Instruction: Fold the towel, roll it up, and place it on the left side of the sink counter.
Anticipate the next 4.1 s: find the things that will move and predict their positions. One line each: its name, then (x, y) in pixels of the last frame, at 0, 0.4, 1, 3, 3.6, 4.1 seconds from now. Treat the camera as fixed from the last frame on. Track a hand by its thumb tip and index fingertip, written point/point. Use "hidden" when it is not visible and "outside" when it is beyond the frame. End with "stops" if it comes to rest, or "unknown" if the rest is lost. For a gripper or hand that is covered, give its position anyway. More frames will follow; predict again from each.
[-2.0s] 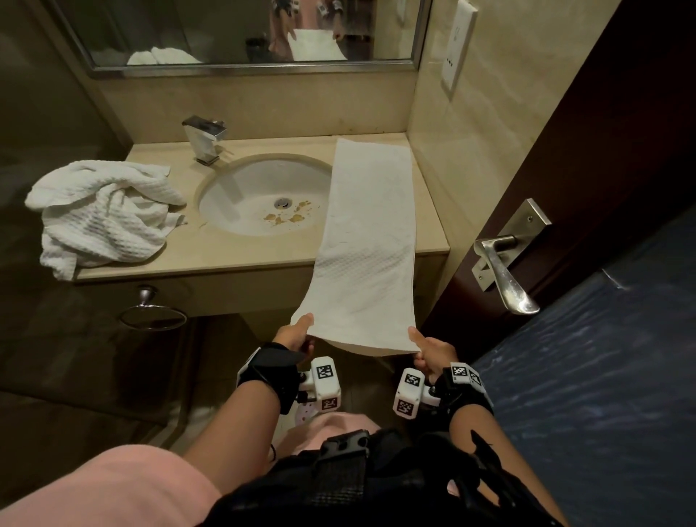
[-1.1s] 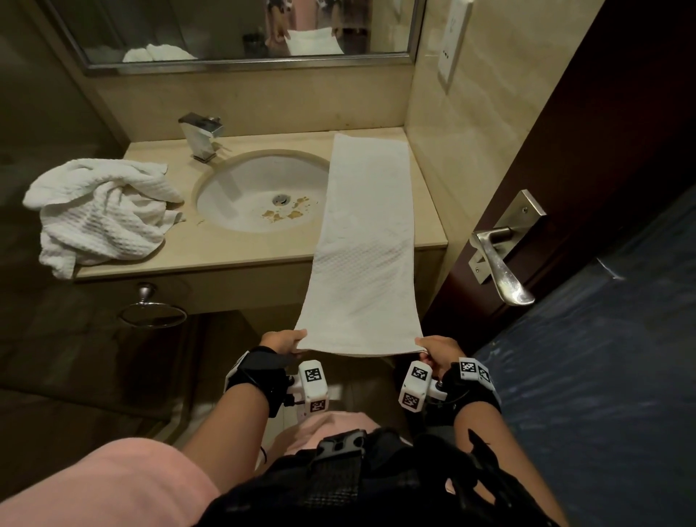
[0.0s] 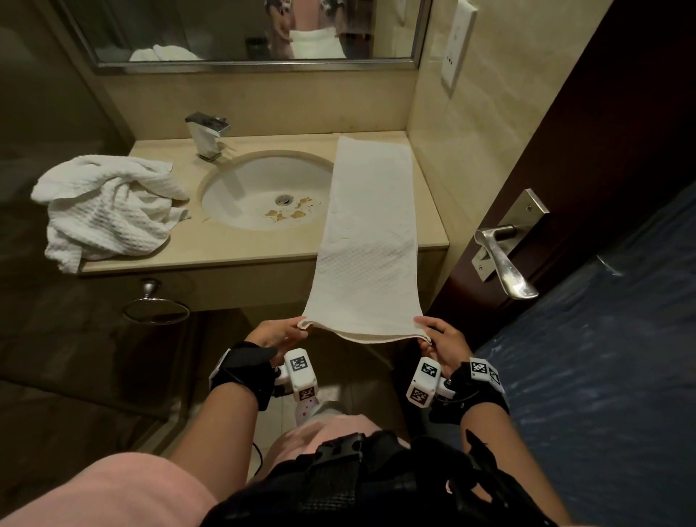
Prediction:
left hand: (306, 339)/(310, 325) (305, 316)/(308, 319) (309, 314)/(310, 319) (321, 315)/(327, 307) (324, 297)/(322, 296) (324, 292)/(314, 295)
right hand: (426, 331)/(416, 322) (429, 324)/(420, 321) (419, 326)/(419, 328) (426, 320)/(424, 321) (417, 324)/(416, 313) (416, 311)/(416, 315)

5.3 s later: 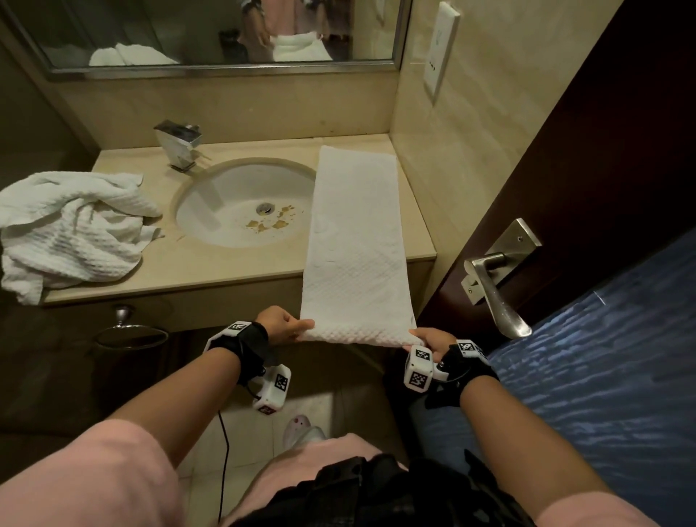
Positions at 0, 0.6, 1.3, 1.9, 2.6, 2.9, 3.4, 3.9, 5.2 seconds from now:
white folded textured towel: (356, 249) (351, 244) (350, 245) (349, 240) (348, 236) (348, 234) (347, 234) (349, 232) (348, 223)
left hand: (313, 321)/(293, 335) (351, 354)/(352, 313) (355, 339)/(347, 327) (357, 338)/(341, 319) (339, 317)/(342, 309) (347, 318)/(343, 308) (350, 319)/(348, 298) (330, 306)/(343, 297) (339, 286)/(341, 278)
right hand: (408, 338)/(408, 342) (412, 332)/(411, 336) (406, 323)/(408, 332) (366, 332)/(366, 313) (372, 300)/(371, 306) (362, 329)/(365, 304) (370, 308)/(370, 306) (369, 306)/(370, 297) (365, 306)/(366, 279)

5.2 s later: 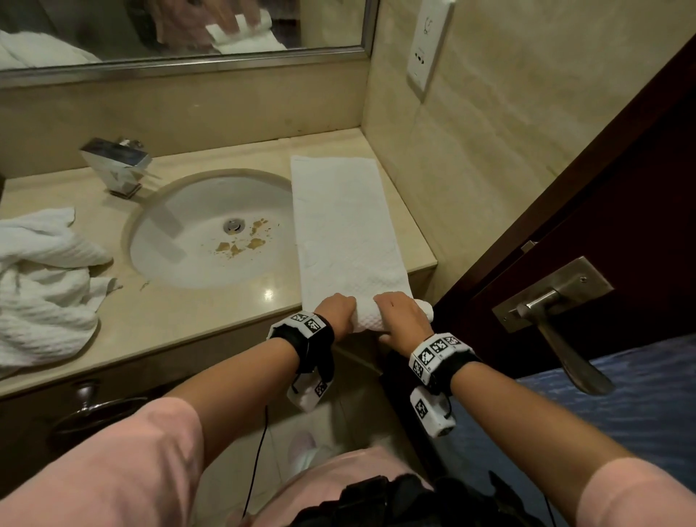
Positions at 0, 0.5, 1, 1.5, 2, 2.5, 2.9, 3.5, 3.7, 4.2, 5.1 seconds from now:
white folded textured towel: (348, 247) (344, 244) (341, 244) (347, 242) (347, 239) (348, 239) (346, 238) (345, 234) (345, 233) stops
left hand: (351, 320)/(350, 310) (348, 317)/(347, 309) (342, 314)/(345, 305) (347, 313)/(343, 303) (349, 317)/(347, 294) (353, 307)/(343, 295) (354, 304)/(344, 293) (344, 297)/(343, 286) (344, 298)/(345, 278) (345, 293)/(339, 279) (336, 274)/(340, 262)
right hand: (382, 337)/(376, 306) (386, 307)/(378, 300) (380, 313)/(375, 301) (385, 327)/(373, 298) (380, 301)/(376, 293) (392, 309)/(378, 286) (384, 290)/(376, 283) (378, 290)/(370, 281) (381, 275)/(371, 264) (373, 280)/(366, 276) (368, 268)/(363, 263)

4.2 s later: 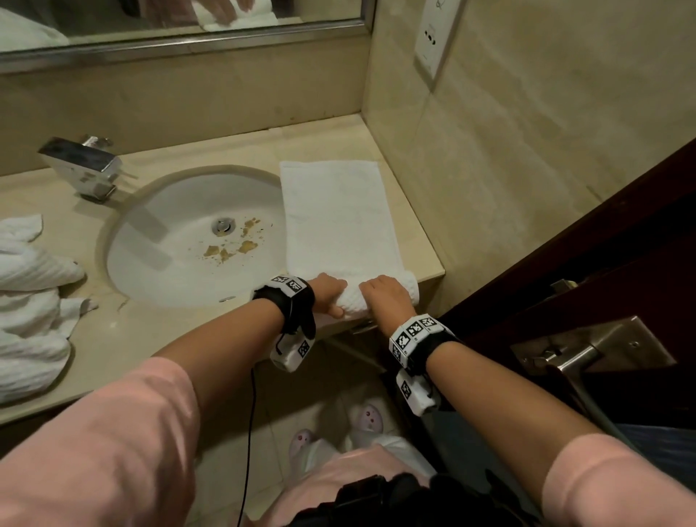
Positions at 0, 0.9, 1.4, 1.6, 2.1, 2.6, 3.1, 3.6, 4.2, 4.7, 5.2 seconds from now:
white folded textured towel: (341, 243) (343, 239) (344, 235) (342, 232) (344, 227) (339, 222) (334, 217) (336, 216) (336, 212) stops
left hand: (343, 312)/(337, 294) (333, 291)/(338, 276) (336, 291)/(335, 275) (335, 277)/(336, 261) (333, 272)/(336, 259) (330, 271)/(334, 253) (323, 270)/(336, 251) (326, 261)/(334, 245) (332, 242)/(333, 225) (327, 240)/(329, 227) (330, 239)/(327, 224)
right hand: (374, 298)/(367, 292) (369, 284)/(364, 277) (371, 280)/(363, 267) (372, 267)/(366, 263) (364, 274)/(359, 262) (362, 283)/(357, 241) (362, 263)/(353, 244) (359, 266)/(354, 233) (356, 245)/(349, 235) (357, 241)/(350, 228) (364, 235)/(356, 222)

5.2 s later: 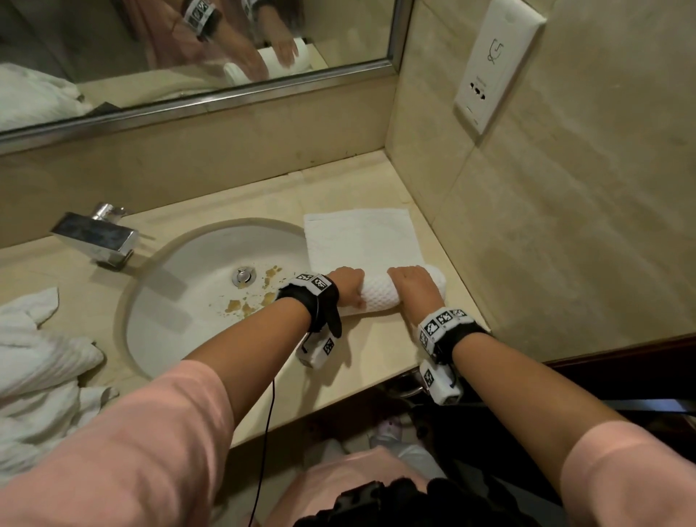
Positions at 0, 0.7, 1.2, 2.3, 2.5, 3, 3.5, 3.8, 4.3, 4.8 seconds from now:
white folded textured towel: (369, 266) (369, 256) (368, 251) (365, 243) (365, 241) (365, 238) (366, 232) (362, 230) (365, 228) (362, 224)
left hand: (363, 304)/(358, 283) (357, 282)/(355, 272) (357, 271)/(359, 265) (354, 264)/(353, 237) (355, 266)/(353, 241) (364, 265)/(352, 234) (362, 260)/(353, 225) (353, 238)/(354, 219) (354, 233)/(353, 217) (353, 236)/(354, 205)
right hand: (401, 297)/(391, 284) (402, 288)/(389, 252) (393, 275)/(382, 253) (384, 260)/(376, 242) (386, 254)/(380, 242) (379, 261)/(372, 227) (384, 249)/(373, 231) (382, 245)/(374, 231) (373, 252)/(367, 202) (377, 241)/(364, 212)

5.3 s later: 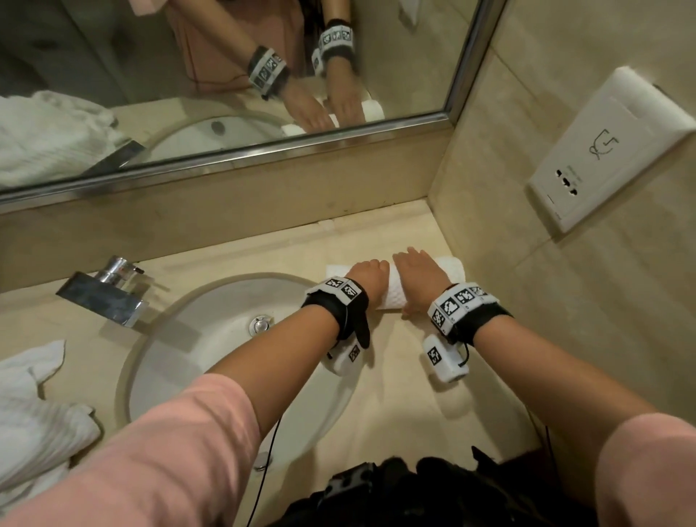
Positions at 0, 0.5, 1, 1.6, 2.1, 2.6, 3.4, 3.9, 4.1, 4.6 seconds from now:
white folded textured towel: (394, 284) (391, 279) (390, 276) (396, 280) (390, 280) (390, 280) (390, 280) (391, 292) (391, 303) (359, 324)
left hand: (379, 289)/(380, 268) (367, 286)/(375, 254) (382, 292)/(376, 250) (362, 266)/(376, 254) (357, 271)/(312, 283) (355, 275)/(351, 282) (357, 276)/(358, 284) (357, 287)/(359, 292) (352, 297)/(351, 300) (310, 324)/(313, 313)
right hand: (401, 311)/(396, 256) (393, 298)/(389, 261) (391, 295)/(386, 260) (418, 263)/(434, 248) (423, 268)/(444, 265) (422, 271)/(434, 283) (422, 274)/(436, 288) (426, 283)/(435, 292) (431, 301)/(438, 308) (435, 317)/(426, 327)

